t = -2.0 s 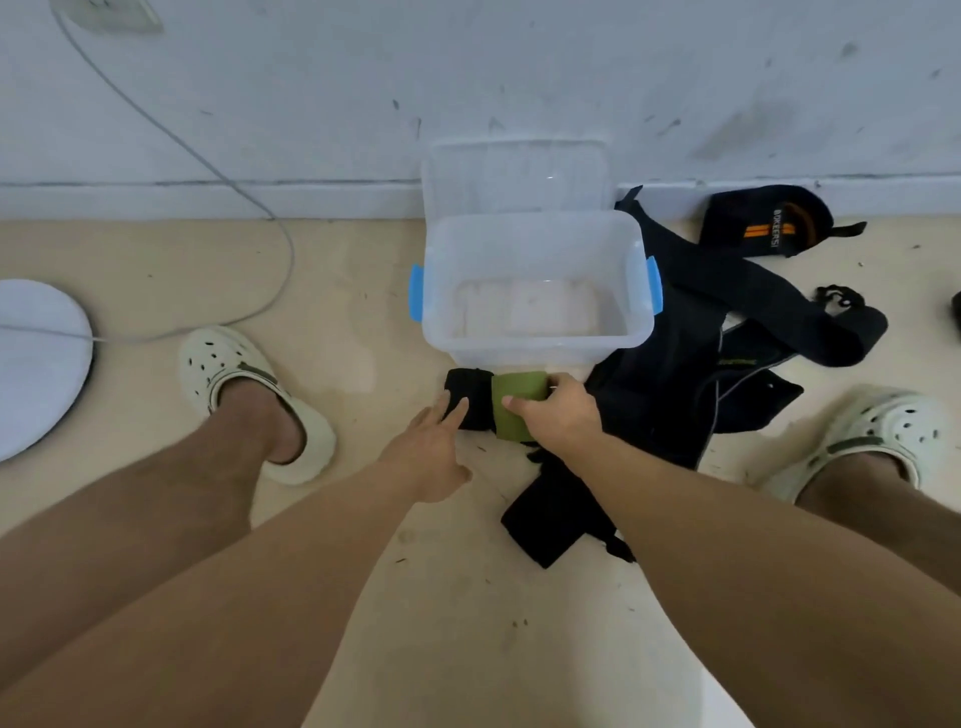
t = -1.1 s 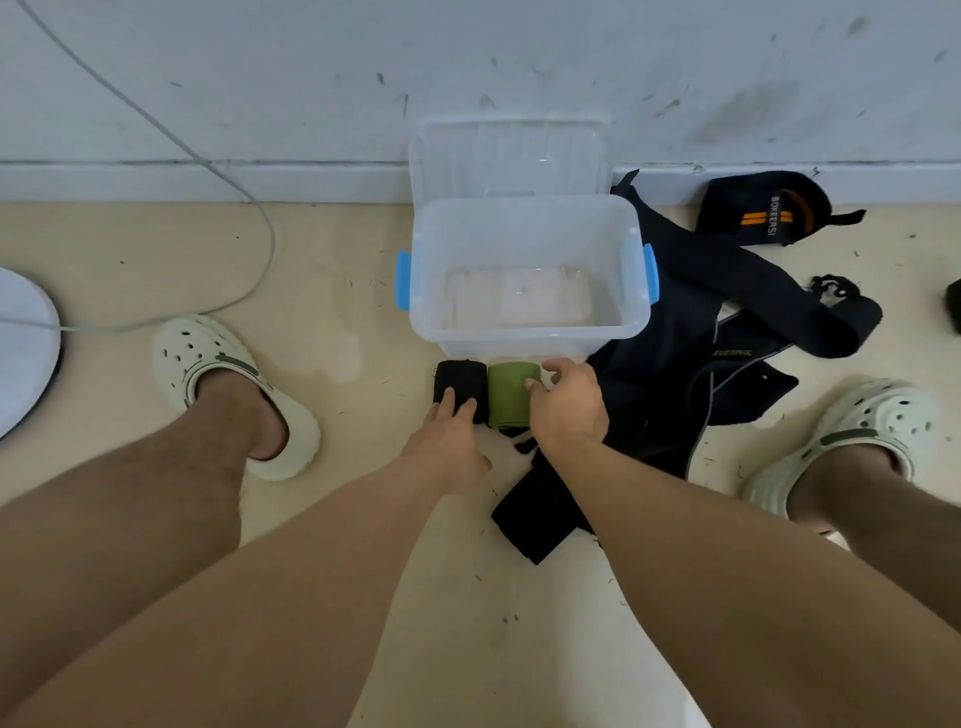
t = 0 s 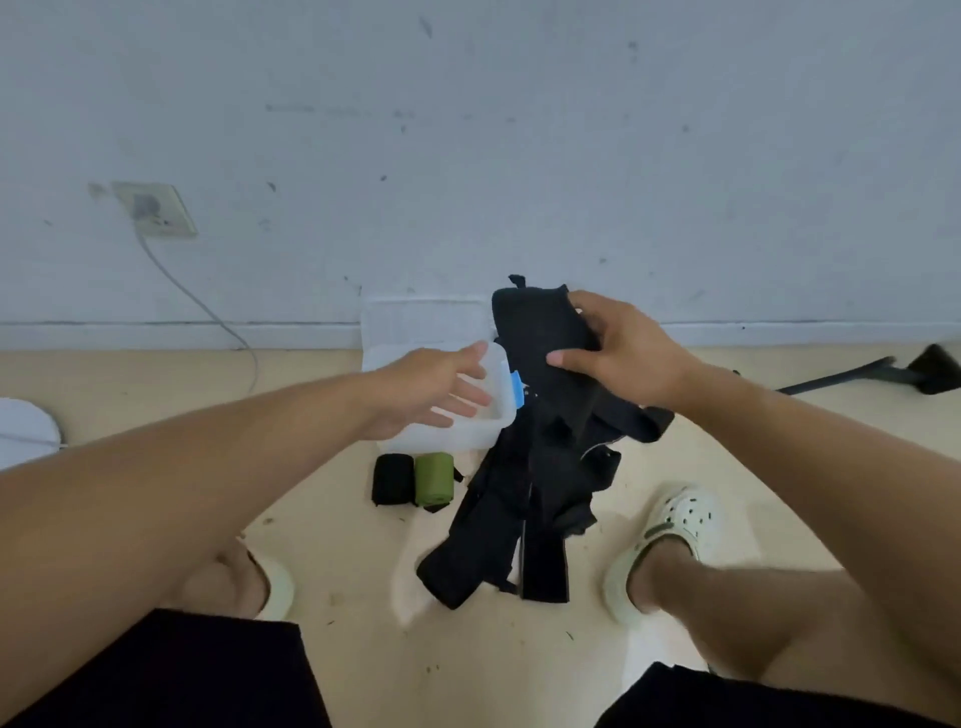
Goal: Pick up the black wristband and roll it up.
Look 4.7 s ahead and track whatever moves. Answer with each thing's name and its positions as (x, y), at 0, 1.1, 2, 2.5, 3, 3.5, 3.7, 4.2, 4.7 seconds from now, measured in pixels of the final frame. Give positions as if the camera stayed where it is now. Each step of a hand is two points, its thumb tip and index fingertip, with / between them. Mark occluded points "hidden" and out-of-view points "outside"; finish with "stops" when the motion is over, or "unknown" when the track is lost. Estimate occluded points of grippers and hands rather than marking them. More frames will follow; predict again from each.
black wristband with yellow logo: (547, 360) (487, 360) (497, 403) (512, 437) (466, 405) (471, 391) (471, 394) (467, 415) (478, 423)
left hand: (487, 342)/(488, 378) (428, 330)/(449, 366) (417, 335)/(427, 323) (482, 401)/(505, 394) (468, 351)/(479, 360) (471, 358)/(482, 353) (467, 362)/(477, 350) (468, 385)/(487, 365) (494, 377)/(492, 387)
right hand: (550, 356)/(548, 320) (502, 335)/(515, 358) (498, 377)/(489, 380) (496, 385)/(483, 387) (517, 313)/(496, 323) (490, 384)/(492, 345) (498, 339)/(490, 339) (505, 348)/(503, 336) (515, 336)/(524, 308)

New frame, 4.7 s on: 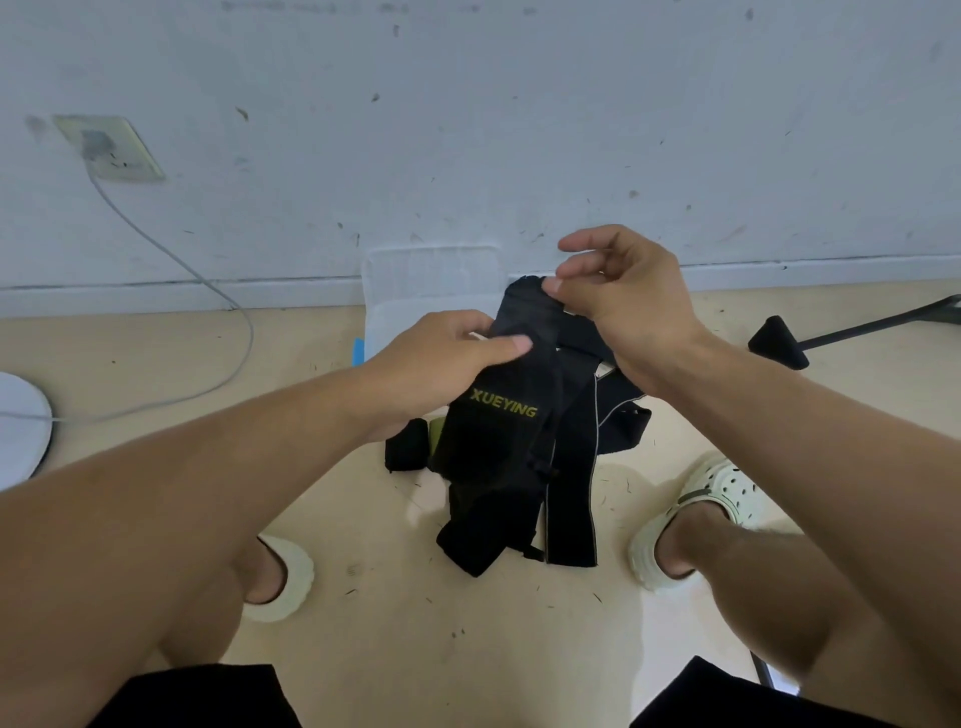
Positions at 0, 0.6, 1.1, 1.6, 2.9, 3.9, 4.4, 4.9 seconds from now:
black wristband with yellow logo: (505, 393) (482, 373) (491, 359) (474, 355) (452, 338) (473, 360) (466, 358) (473, 350)
black wristband with yellow logo: (488, 522) (488, 522) (488, 522) (560, 385) (521, 339) (546, 364) (541, 361) (538, 420)
left hand: (525, 340)/(522, 352) (484, 308)/(477, 321) (487, 323)/(488, 319) (469, 307)/(471, 307) (431, 282)/(445, 283) (466, 270)/(489, 291) (453, 267)/(462, 279) (465, 254)/(475, 257)
right hand: (548, 288)/(561, 252) (565, 376)/(572, 363) (549, 410)/(568, 397) (617, 323)/(625, 322) (555, 332)/(521, 263) (544, 292)/(531, 271) (557, 285)/(542, 277) (496, 343)/(499, 338)

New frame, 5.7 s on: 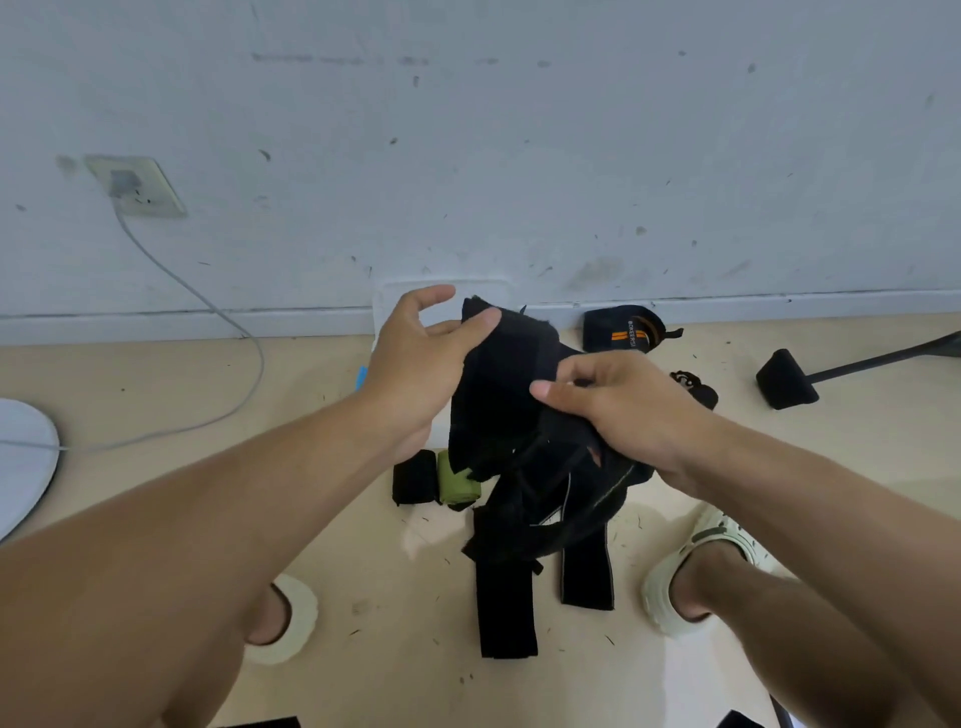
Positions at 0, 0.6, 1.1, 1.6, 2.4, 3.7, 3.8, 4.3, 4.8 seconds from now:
black wristband with yellow logo: (500, 387) (523, 375) (508, 345) (520, 342) (527, 365) (569, 423) (563, 421) (546, 389) (553, 375)
black wristband with yellow logo: (568, 473) (587, 442) (548, 435) (545, 433) (530, 440) (544, 475) (542, 471) (543, 419) (547, 405)
left hand: (501, 304)/(459, 287) (503, 332)/(514, 329) (486, 317)/(496, 314) (536, 365)/(511, 325) (536, 373)/(515, 318) (578, 445)/(558, 383) (572, 441)/(558, 369) (528, 375)/(541, 362) (545, 335)/(555, 344)
right hand: (535, 384)/(566, 420) (579, 324)/(552, 335) (547, 365)/(549, 378) (554, 363)/(553, 375) (547, 368)/(553, 380) (544, 355)/(559, 396) (550, 346)/(546, 383) (558, 346)/(565, 333) (554, 367)/(561, 317)

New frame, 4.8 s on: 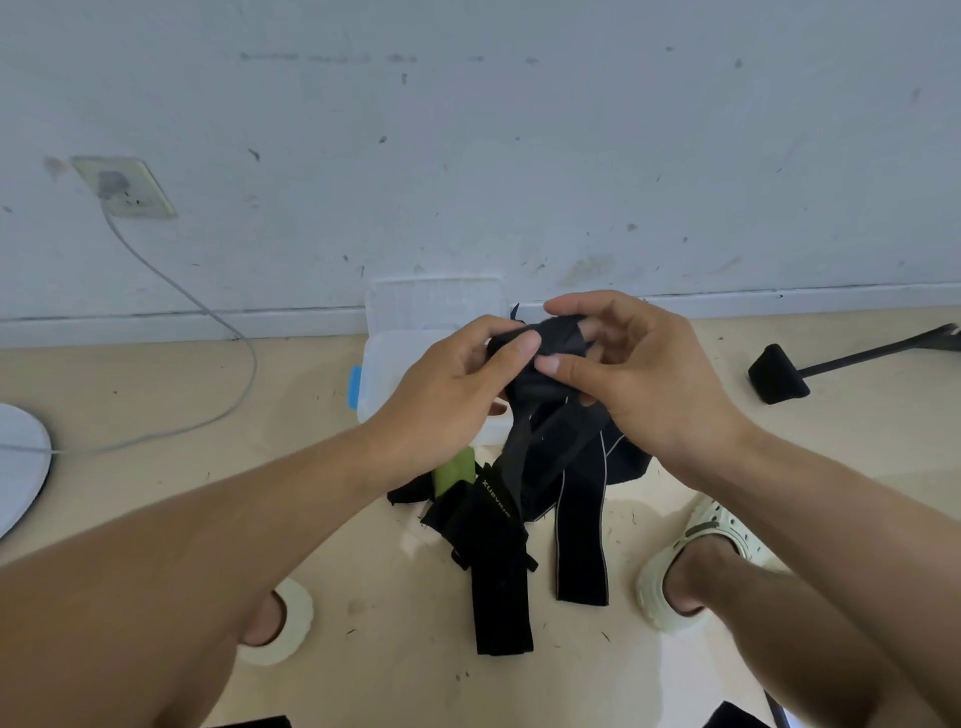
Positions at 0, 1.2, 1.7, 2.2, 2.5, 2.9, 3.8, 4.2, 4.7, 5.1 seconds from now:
black wristband with yellow logo: (541, 372) (526, 410) (533, 400) (531, 402) (512, 392) (520, 394) (506, 365) (511, 365) stops
black wristband with yellow logo: (535, 402) (526, 425) (530, 423) (528, 431) (508, 428) (519, 425) (504, 392) (510, 393) stops
left hand: (531, 333)/(542, 341) (508, 385)/(520, 369) (531, 379)/(532, 372) (551, 354)/(537, 366) (516, 384)/(508, 340) (525, 405)/(505, 373) (498, 345)/(501, 336) (504, 343)/(511, 337) (510, 330)/(516, 355) (508, 343)/(512, 345)
right hand: (541, 365)/(547, 315) (525, 398)/(541, 384) (525, 403)/(541, 371) (520, 394)/(530, 364) (552, 354)/(527, 332) (529, 399)/(527, 367) (514, 364)/(511, 316) (518, 358)/(514, 340) (516, 363)/(516, 331) (517, 371)/(516, 333)

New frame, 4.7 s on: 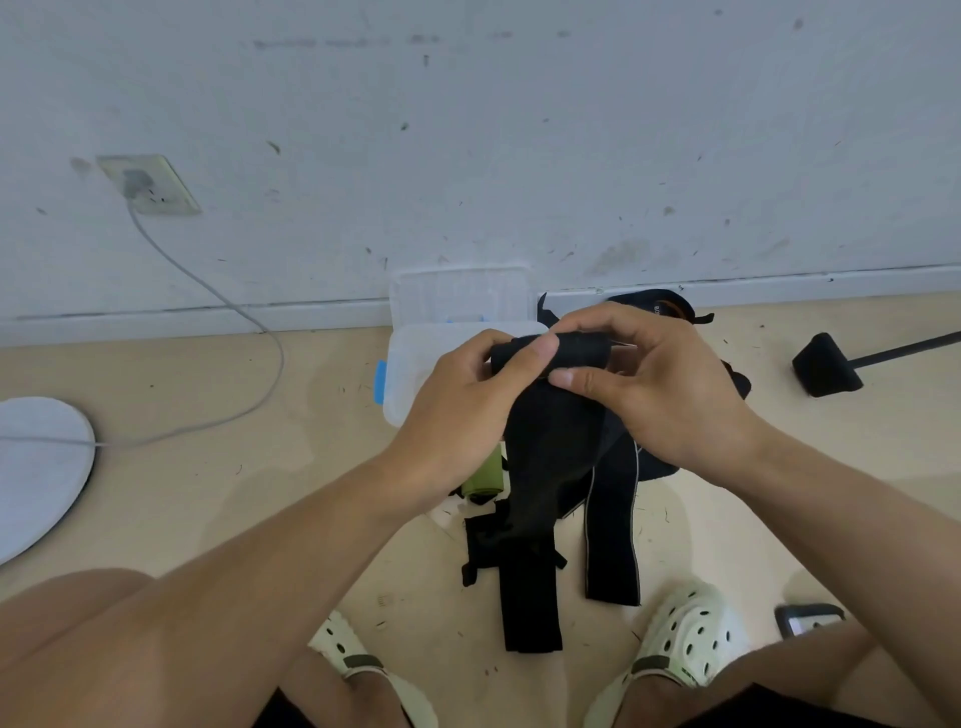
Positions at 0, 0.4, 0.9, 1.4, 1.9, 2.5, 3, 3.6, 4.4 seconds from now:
left hand: (545, 338)/(550, 363) (542, 351)/(546, 353) (553, 373)/(544, 348) (555, 411)/(534, 354) (552, 415)/(534, 360) (546, 355)/(555, 356) (541, 368)/(523, 330) (539, 333)/(556, 339) (550, 371)/(528, 331)
right hand: (551, 373)/(551, 339) (552, 381)/(551, 342) (554, 388)/(554, 342) (565, 384)/(546, 350) (556, 389)/(556, 359) (556, 398)/(568, 358) (563, 361)/(550, 340) (566, 377)/(565, 324) (563, 359)/(551, 323)

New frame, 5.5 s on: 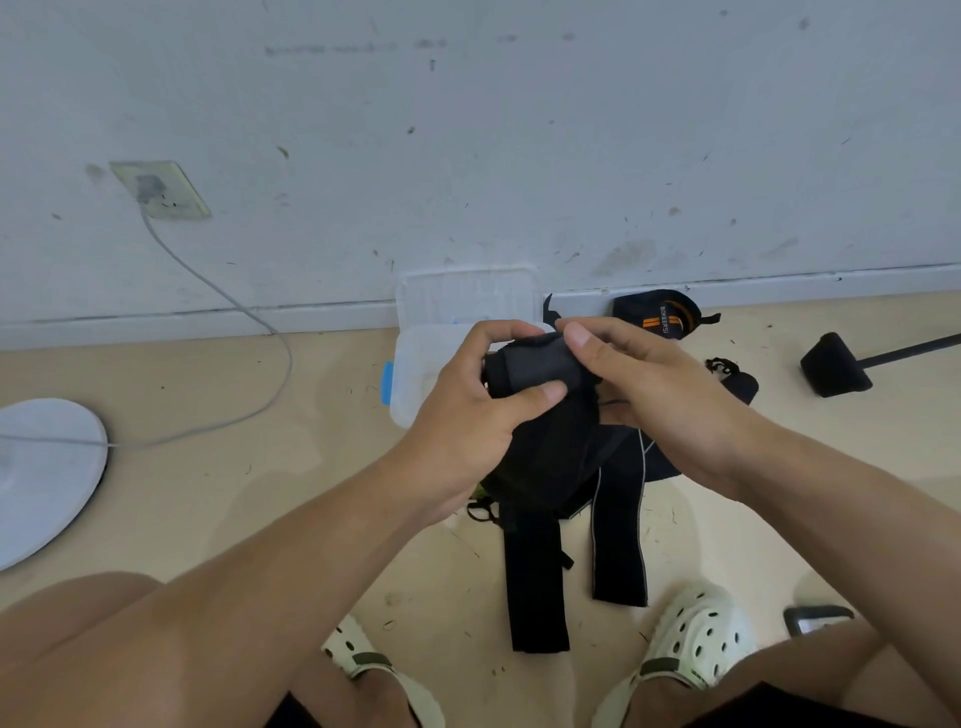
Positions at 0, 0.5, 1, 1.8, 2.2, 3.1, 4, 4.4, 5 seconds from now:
black wristband with yellow logo: (541, 375) (543, 382) (551, 375) (542, 385) (549, 385) (545, 379) (540, 364) (538, 366) (551, 358)
black wristband with yellow logo: (545, 405) (552, 412) (556, 405) (549, 405) (554, 404) (550, 397) (546, 382) (545, 381) (554, 373)
left hand: (556, 392)/(546, 344) (566, 410)/(538, 330) (576, 370)/(554, 347) (579, 416)/(542, 341) (563, 366)/(560, 362) (575, 386)/(547, 336) (557, 379)/(532, 327) (561, 397)/(537, 328) (549, 367)/(531, 333)
right hand: (570, 330)/(543, 334) (563, 370)/(545, 325) (578, 383)/(560, 310) (567, 369)/(545, 340) (582, 378)/(559, 333) (576, 370)/(553, 336) (568, 389)/(552, 310) (568, 360)/(545, 330) (592, 372)/(563, 310)

